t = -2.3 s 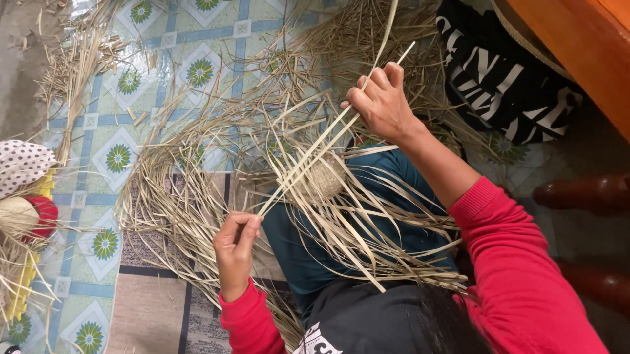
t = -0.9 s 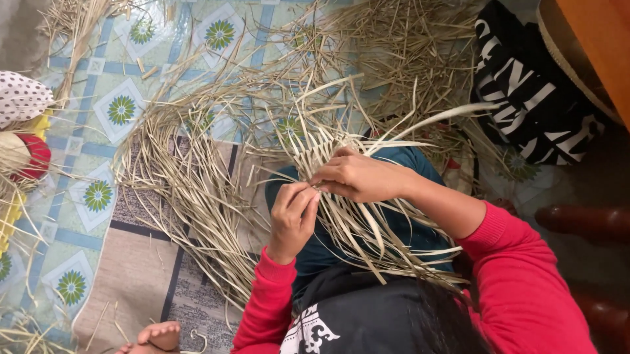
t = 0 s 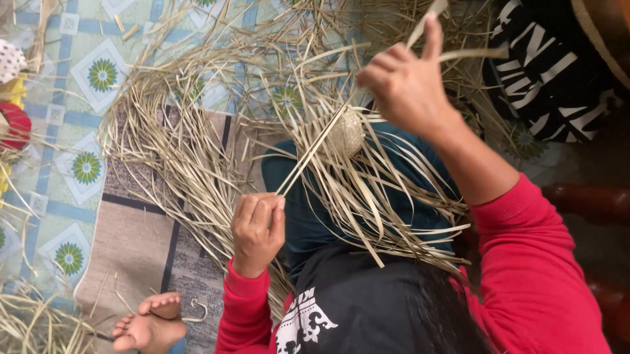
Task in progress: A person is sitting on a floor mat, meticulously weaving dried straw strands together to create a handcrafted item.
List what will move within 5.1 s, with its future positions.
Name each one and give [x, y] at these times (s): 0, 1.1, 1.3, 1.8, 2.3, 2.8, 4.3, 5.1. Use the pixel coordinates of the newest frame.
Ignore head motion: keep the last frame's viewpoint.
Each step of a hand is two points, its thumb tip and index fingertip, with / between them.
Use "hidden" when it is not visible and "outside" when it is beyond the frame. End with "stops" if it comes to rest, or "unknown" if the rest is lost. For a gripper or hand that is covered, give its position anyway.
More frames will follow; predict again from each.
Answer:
partly woven straw piece with long loose strands: [340, 133] [330, 129] [336, 127] [334, 135] [333, 138] [335, 146] [333, 159] [339, 158]
left hand: [280, 200]/[282, 201] [306, 97]/[306, 101] [317, 103]/[324, 99] [311, 116]/[307, 117] [313, 121]/[309, 129] [314, 135]/[314, 136] [322, 144]/[321, 150] [327, 143]/[323, 149]
right hand: [364, 66]/[359, 75] [326, 96]/[311, 85] [327, 100]/[325, 96] [329, 112]/[338, 109] [327, 120]/[336, 118] [331, 131]/[340, 129] [325, 161]/[332, 161] [334, 164]/[335, 162]

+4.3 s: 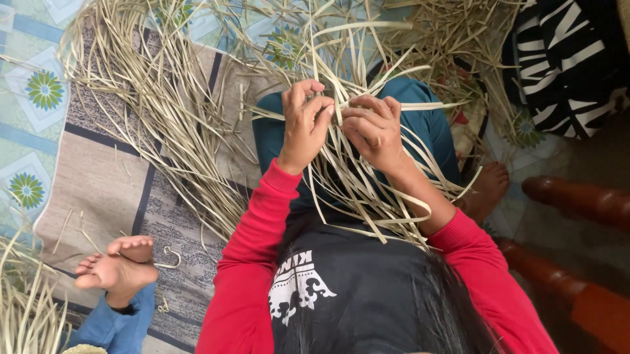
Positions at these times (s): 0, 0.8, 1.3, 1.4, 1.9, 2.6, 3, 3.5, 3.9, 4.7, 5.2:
partly woven straw piece with long loose strands: [338, 122] [343, 121] [343, 124] [343, 123] [349, 118] [345, 121] [348, 121] [353, 125] [360, 119] [350, 126] [351, 124]
left hand: [334, 104]/[332, 110] [339, 103]/[334, 109] [339, 104]/[335, 110] [339, 105]/[336, 111] [343, 116]/[337, 115] [340, 100]/[330, 110] [345, 103]/[335, 110] [350, 108]/[342, 108] [346, 115]/[342, 112] [344, 106]/[335, 109] [348, 106]/[338, 111]
right hand: [336, 123]/[343, 125] [344, 128]/[344, 125] [345, 129]/[346, 131] [347, 124]/[347, 127] [381, 86]/[371, 78] [344, 128]/[347, 120] [351, 122]/[357, 124] [355, 118]/[355, 124] [374, 77]/[372, 75] [349, 129]/[355, 124] [353, 122]/[358, 116]

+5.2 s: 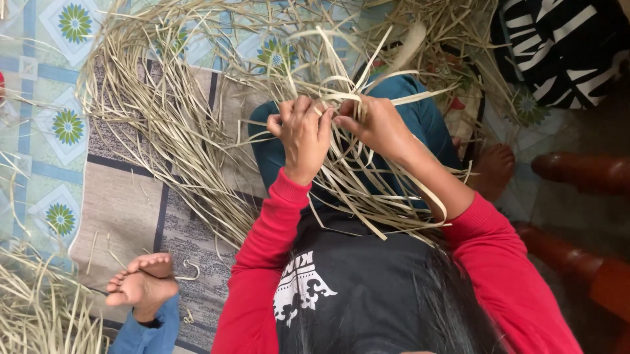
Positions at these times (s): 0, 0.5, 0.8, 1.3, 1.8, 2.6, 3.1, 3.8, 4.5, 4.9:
left hand: [334, 109]/[325, 114] [335, 109]/[330, 110] [338, 109]/[332, 110] [333, 117]/[328, 113] [337, 128]/[327, 132] [338, 120]/[329, 127] [332, 113]/[327, 111] [333, 110]/[324, 119] [331, 110]/[329, 117] [337, 113]/[332, 116]
right hand: [340, 123]/[345, 117] [348, 128]/[348, 124] [347, 113]/[352, 112] [348, 92]/[351, 80] [341, 128]/[343, 121] [341, 105]/[357, 103] [341, 95]/[340, 80] [336, 124]/[338, 115] [371, 148]/[363, 139] [348, 119]/[351, 127]

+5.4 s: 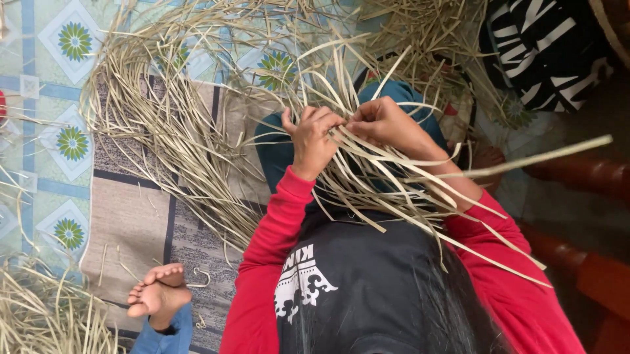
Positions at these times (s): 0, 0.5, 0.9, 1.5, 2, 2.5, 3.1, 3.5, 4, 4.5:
left hand: [340, 128]/[343, 125] [340, 122]/[334, 125] [332, 118]/[331, 114] [338, 125]/[334, 127] [356, 125]/[353, 128] [351, 126]/[348, 132] [343, 119]/[350, 117] [347, 119]/[350, 119] [334, 126]/[355, 111] [346, 111]/[346, 108]
right hand: [351, 129]/[352, 129] [336, 108]/[337, 101] [353, 129]/[355, 128] [359, 137]/[359, 134] [365, 122]/[361, 127] [343, 113]/[348, 113] [355, 129]/[359, 126] [359, 126]/[363, 128] [363, 133]/[368, 131] [416, 75]/[409, 80]

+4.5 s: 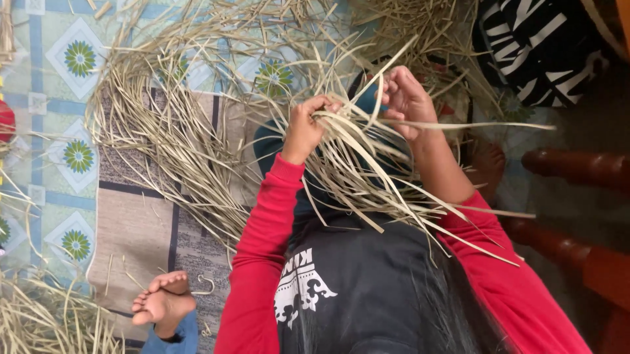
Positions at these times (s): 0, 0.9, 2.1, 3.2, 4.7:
partly woven straw piece with long loose strands: [335, 124] [328, 139] [348, 152] [352, 159] [343, 146]
left hand: [337, 112]/[337, 109] [232, 37]/[246, 51] [336, 144]/[344, 134] [349, 152]/[353, 149] [353, 122]/[349, 119]
right hand: [402, 73]/[395, 78] [345, 163]/[357, 112] [386, 214]/[383, 155] [370, 179]/[377, 159] [486, 164]/[452, 145]

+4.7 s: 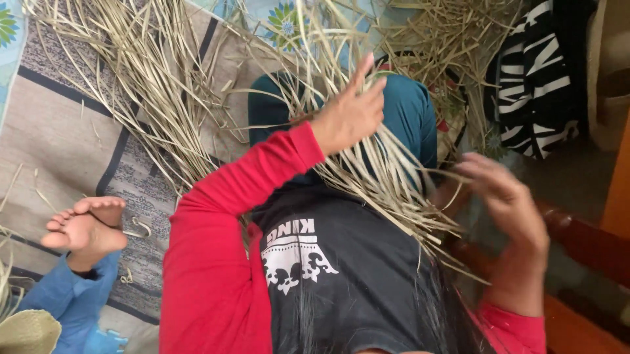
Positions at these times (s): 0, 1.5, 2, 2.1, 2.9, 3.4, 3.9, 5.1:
partly woven straw piece with long loose strands: [349, 133] [342, 119] [343, 118] [345, 116] [337, 119] [338, 112] stops
left hand: [369, 112]/[367, 108] [310, 125]/[304, 120] [309, 117]/[311, 116] [310, 114]/[312, 114] [313, 114]/[312, 112] [316, 116]/[310, 123] [312, 109]/[315, 111] [324, 113]/[316, 116]
right hand: [481, 196]/[462, 170] [376, 112]/[386, 130] [348, 126]/[349, 112] [320, 148]/[314, 136] [320, 109]/[322, 116] [317, 102]/[316, 100] [315, 125]/[317, 121] [327, 96]/[324, 101]

